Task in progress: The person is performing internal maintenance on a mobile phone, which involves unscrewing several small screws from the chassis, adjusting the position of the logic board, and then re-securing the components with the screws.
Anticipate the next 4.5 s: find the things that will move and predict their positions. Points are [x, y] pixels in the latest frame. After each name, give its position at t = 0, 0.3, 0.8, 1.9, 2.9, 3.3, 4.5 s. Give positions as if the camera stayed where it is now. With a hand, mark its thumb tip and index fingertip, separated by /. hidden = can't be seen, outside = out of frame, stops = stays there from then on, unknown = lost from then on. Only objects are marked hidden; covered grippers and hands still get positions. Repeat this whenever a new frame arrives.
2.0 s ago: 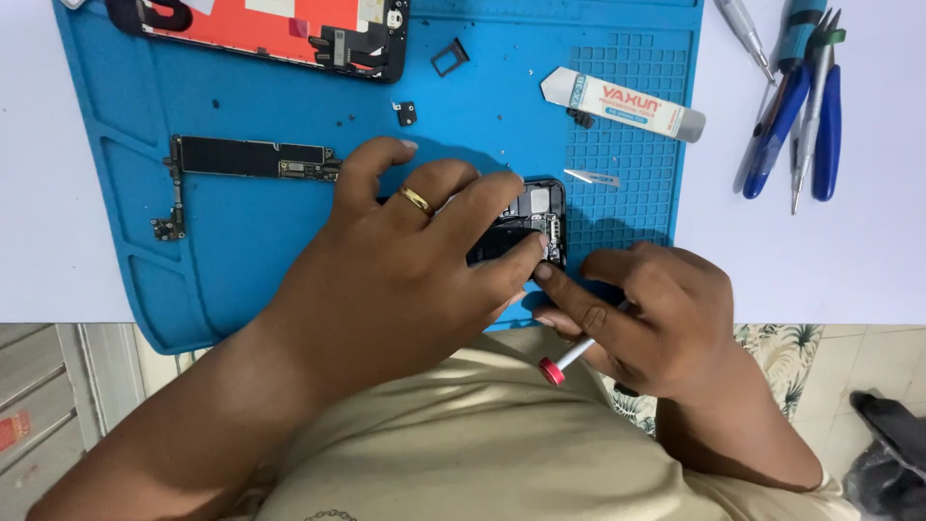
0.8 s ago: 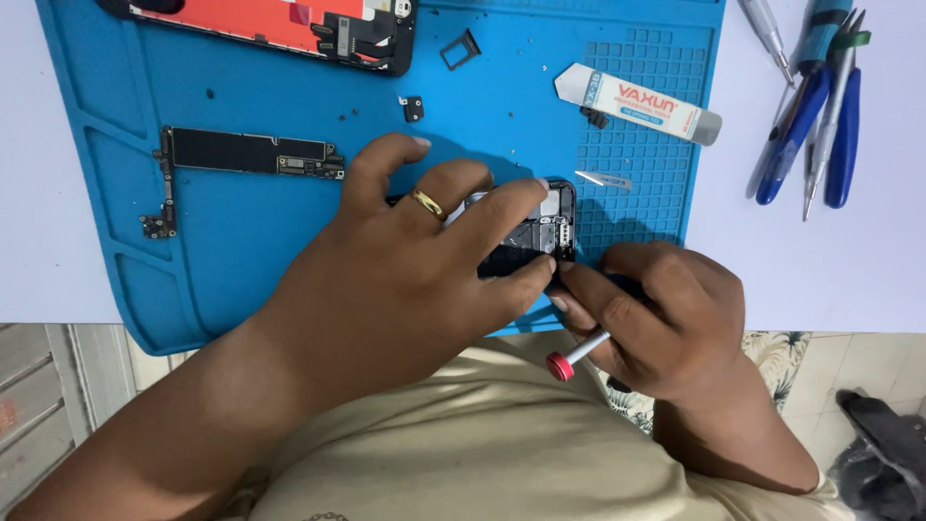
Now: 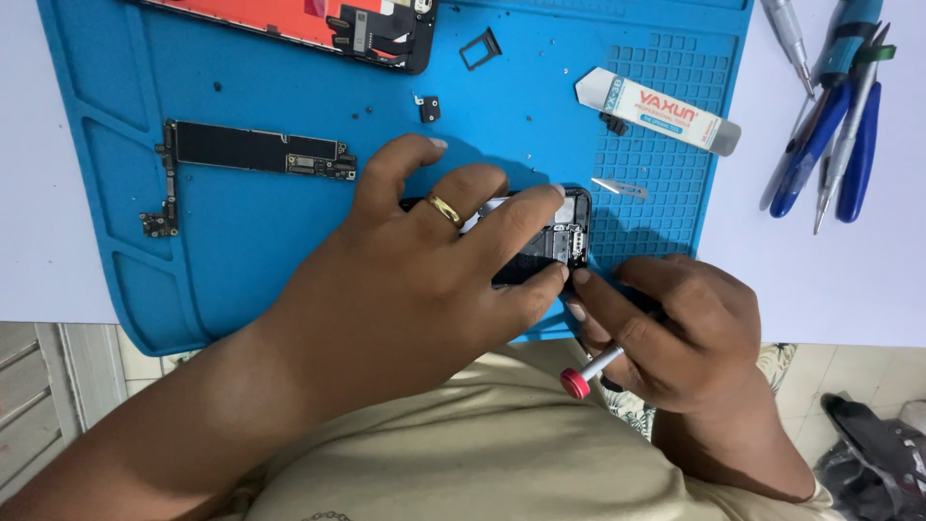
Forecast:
silver precision screwdriver with red cap: [611, 355] [608, 351] [628, 368] [619, 353] [620, 348] [608, 348] [609, 351]
left hand: [531, 285]/[556, 268] [530, 284]/[554, 271] [529, 288]/[554, 273] [526, 290]/[553, 288] [549, 287]/[562, 282] [542, 293]/[551, 287] [548, 301]/[555, 295]
right hand: [592, 314]/[582, 279] [598, 340]/[581, 276] [596, 317]/[589, 291] [598, 304]/[585, 288] [585, 314]/[576, 278] stops

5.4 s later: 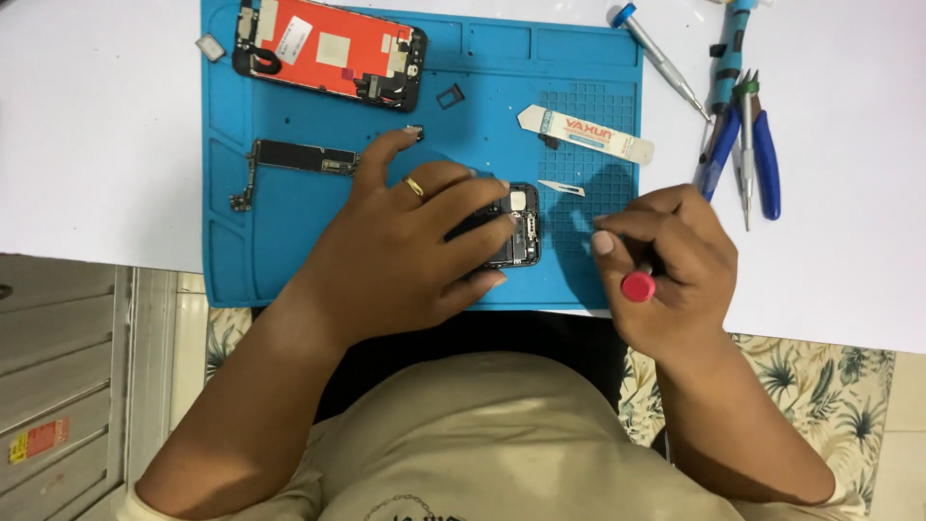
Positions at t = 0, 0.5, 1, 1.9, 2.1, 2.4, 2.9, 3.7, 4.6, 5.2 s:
silver precision screwdriver with red cap: [642, 275] [755, 215] [593, 77] [582, 96] [582, 95] [579, 91] [584, 89] [645, 116] [626, 168] [604, 153]
opened black phone chassis: [466, 224] [466, 225] [459, 225] [461, 223] [461, 222] [459, 222] [461, 224] [451, 217] [456, 229] [447, 212]
left hand: [500, 272]/[502, 232] [513, 271]/[488, 235] [502, 255]/[465, 241] [477, 232]/[460, 233] [478, 230]/[460, 232] [478, 228]/[460, 236] [469, 320]/[445, 221] [463, 244]/[457, 221] [464, 267]/[462, 228] [456, 219]/[455, 214]
right hand: [603, 229]/[600, 224] [767, 200]/[685, 193] [543, 111]/[606, 40] [533, 133]/[634, 15] [531, 132]/[633, 14] [529, 130]/[628, 12] [532, 127]/[635, 11] [594, 145]/[727, 25] [565, 201]/[569, 190] [562, 198]/[621, 116]

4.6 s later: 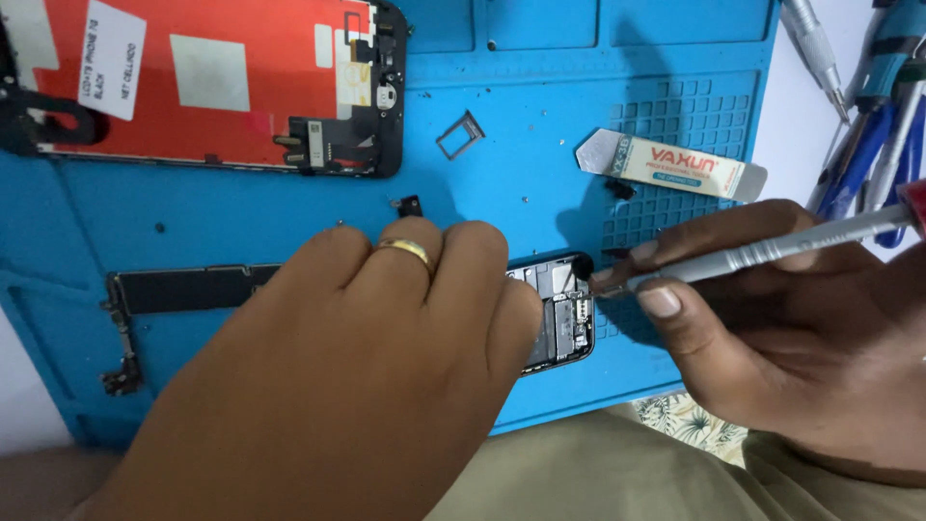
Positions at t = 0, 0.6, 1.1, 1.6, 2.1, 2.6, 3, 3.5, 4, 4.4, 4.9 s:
silver precision screwdriver with red cap: [767, 252] [749, 250] [735, 347] [722, 357] [707, 384] [705, 370] [705, 376] [702, 392] [699, 374] [708, 378] [700, 365]
left hand: [495, 372]/[482, 310] [483, 327]/[478, 311] [467, 383]/[555, 337] [469, 380]/[546, 328] [471, 376]/[551, 326] [477, 370]/[537, 333] [479, 358]/[530, 336] [472, 361]/[523, 337] [476, 361]/[529, 338] [476, 366]/[527, 335] [479, 362]/[536, 334]
right hand: [656, 297]/[650, 258] [646, 282]/[825, 220] [841, 321]/[637, 320] [734, 388]/[674, 292] [678, 403]/[702, 347] [667, 381]/[672, 339] [654, 392]/[674, 337] [662, 380]/[736, 458] [662, 395]/[623, 317] [675, 384]/[720, 387] [677, 386]/[653, 315]

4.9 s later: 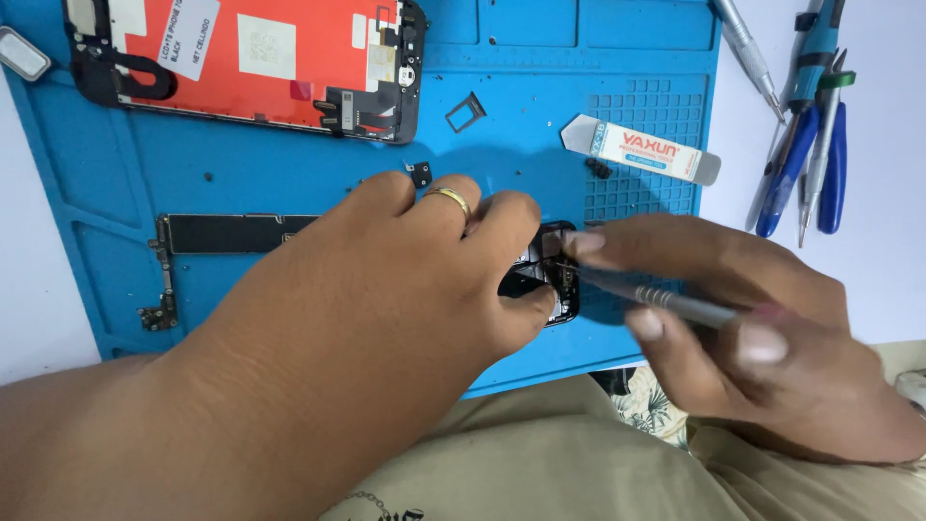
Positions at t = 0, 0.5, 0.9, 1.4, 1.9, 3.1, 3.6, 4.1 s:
silver precision screwdriver with red cap: [663, 297] [664, 296] [666, 304] [663, 303] [659, 311] [817, 95] [719, 27] [694, 39]
left hand: [478, 321]/[527, 300] [477, 319]/[534, 302] [473, 320]/[522, 302] [469, 318]/[518, 301] [470, 322]/[523, 299] [480, 316]/[519, 296] [487, 314]/[518, 292] [461, 301]/[514, 300]
right hand: [645, 317]/[625, 259] [644, 319]/[647, 281] [649, 322]/[616, 268] [635, 314]/[604, 278] [624, 324]/[598, 273] [773, 97]/[743, 98] [678, 21]/outside [688, 23]/outside

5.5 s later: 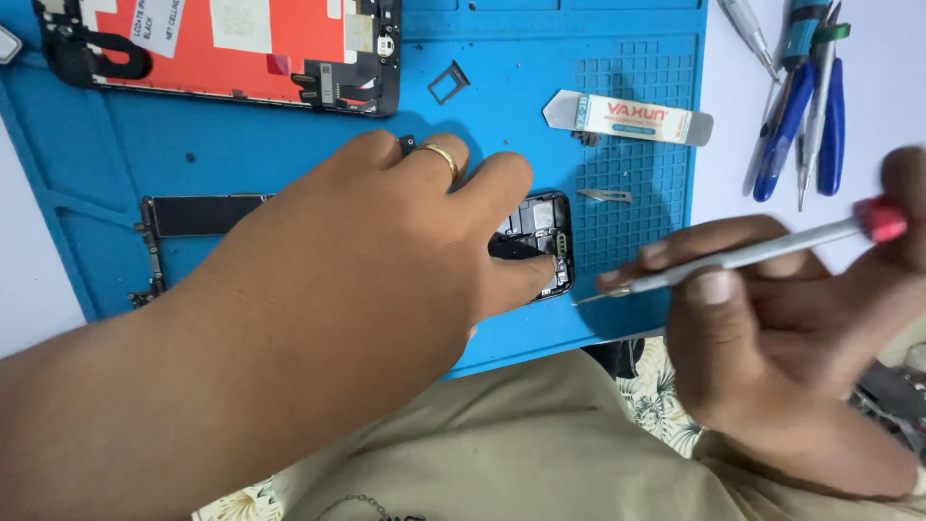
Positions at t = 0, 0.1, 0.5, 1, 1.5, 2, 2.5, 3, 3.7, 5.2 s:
silver precision screwdriver with red cap: [745, 256] [715, 268] [689, 289] [687, 293] [678, 315] [678, 322] [682, 324] [687, 334] [681, 335] [669, 350]
left hand: [438, 252]/[496, 274] [441, 255]/[496, 279] [457, 268]/[506, 271] [454, 270]/[507, 267] [446, 261]/[496, 272] [449, 264]/[506, 269] [451, 269]/[507, 270] [449, 272]/[504, 272] [448, 266]/[503, 272] [457, 270]/[491, 274]
right hand: [718, 272]/[895, 174] [687, 280]/[855, 203] [660, 294]/[820, 248] [662, 300]/[818, 257] [637, 318]/[790, 301] [637, 326]/[795, 318] [635, 322]/[798, 304] [829, 273]/[637, 324] [841, 328]/[612, 296] [651, 369]/[636, 296]

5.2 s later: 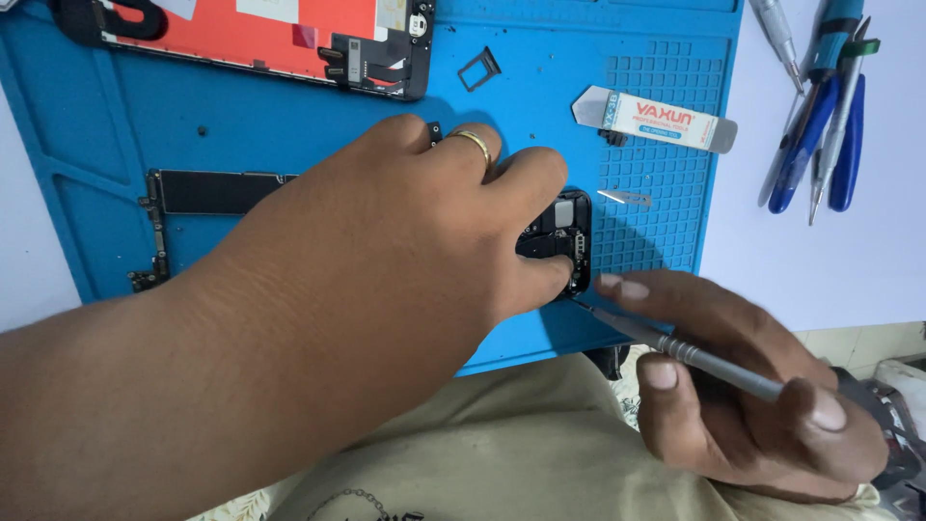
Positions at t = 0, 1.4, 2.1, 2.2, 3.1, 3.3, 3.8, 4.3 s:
silver precision screwdriver with red cap: [692, 355] [691, 348] [863, 229] [880, 191] outside outside outside [856, 7]
left hand: [479, 261]/[511, 268] [479, 258]/[511, 270] [460, 241]/[522, 264] [464, 243]/[518, 265] [475, 251]/[521, 267] [470, 250]/[517, 267] [474, 252]/[518, 265] [478, 347]/[548, 244]
right hand: [672, 372]/[660, 298] [654, 364]/[682, 335] [850, 234]/[801, 220] [845, 194]/[790, 179] outside outside outside [735, 19]/outside

